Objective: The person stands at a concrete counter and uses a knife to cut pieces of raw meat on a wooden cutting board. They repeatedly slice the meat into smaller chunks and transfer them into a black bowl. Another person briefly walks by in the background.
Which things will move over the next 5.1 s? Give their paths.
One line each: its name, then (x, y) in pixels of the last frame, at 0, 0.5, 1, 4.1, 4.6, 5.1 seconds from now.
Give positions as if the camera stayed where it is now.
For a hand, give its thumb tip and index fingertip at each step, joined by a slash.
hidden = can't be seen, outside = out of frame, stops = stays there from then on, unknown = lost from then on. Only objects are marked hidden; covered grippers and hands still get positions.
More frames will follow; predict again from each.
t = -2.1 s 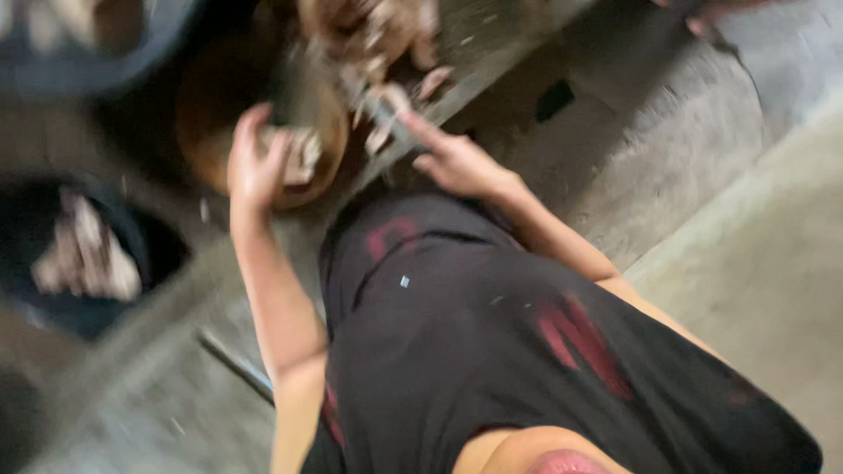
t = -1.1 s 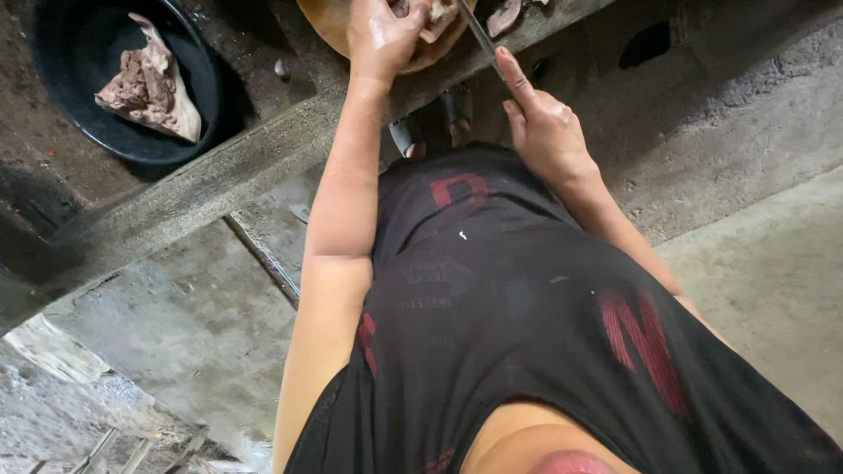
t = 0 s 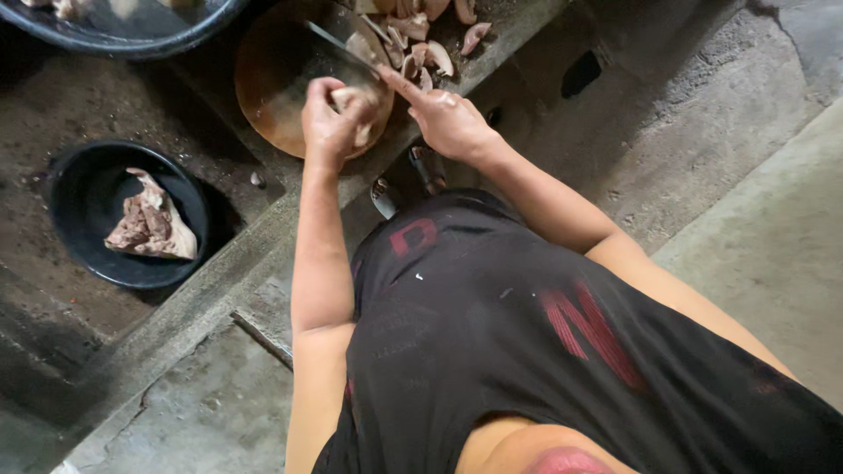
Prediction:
kitchen knife: (353, 58) (395, 83) (367, 92) (373, 126) (374, 117) (280, 178)
small pale chunk of meat: (353, 111) (356, 90) (358, 93) hidden (351, 113) hidden
left hand: (363, 100)/(342, 86) (356, 90)/(336, 83) (345, 90)/(342, 88) unknown
right hand: (413, 113)/(388, 66) (432, 130)/(410, 88) (418, 140)/(389, 96) (399, 151)/(373, 110) (396, 136)/(369, 95) (371, 191)/(335, 168)

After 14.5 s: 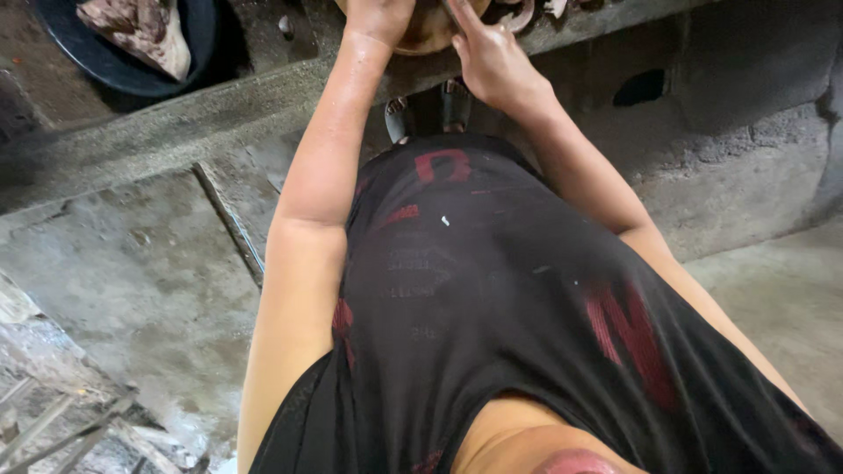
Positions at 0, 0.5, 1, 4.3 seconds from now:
kitchen knife: (452, 15) (460, 25) (468, 37) outside
right hand: (456, 43)/outside (456, 83)/(451, 15) (473, 77)/(475, 3) (491, 54)/outside

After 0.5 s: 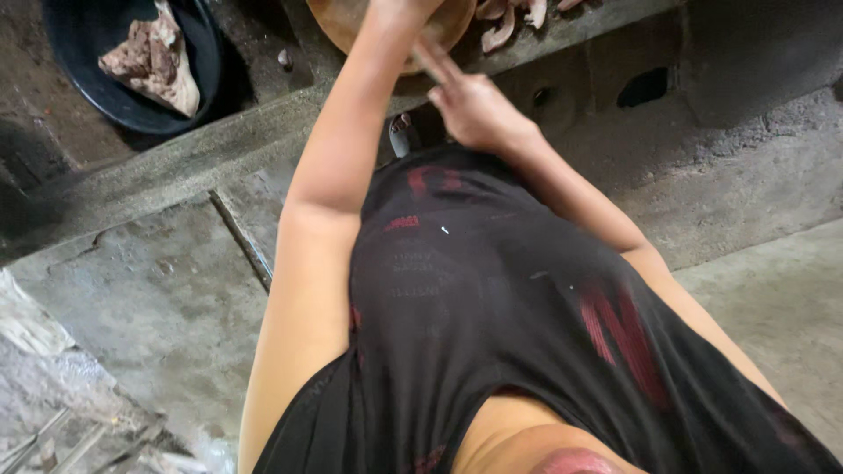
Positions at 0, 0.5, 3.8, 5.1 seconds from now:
kitchen knife: (435, 46) (444, 56) (436, 17) (390, 85)
large pinkish piece of meat with skin: hidden hidden outside (348, 51)
right hand: (437, 101)/(425, 38) (453, 93)/(446, 25) (467, 70)/(452, 17) (419, 122)/(429, 104)

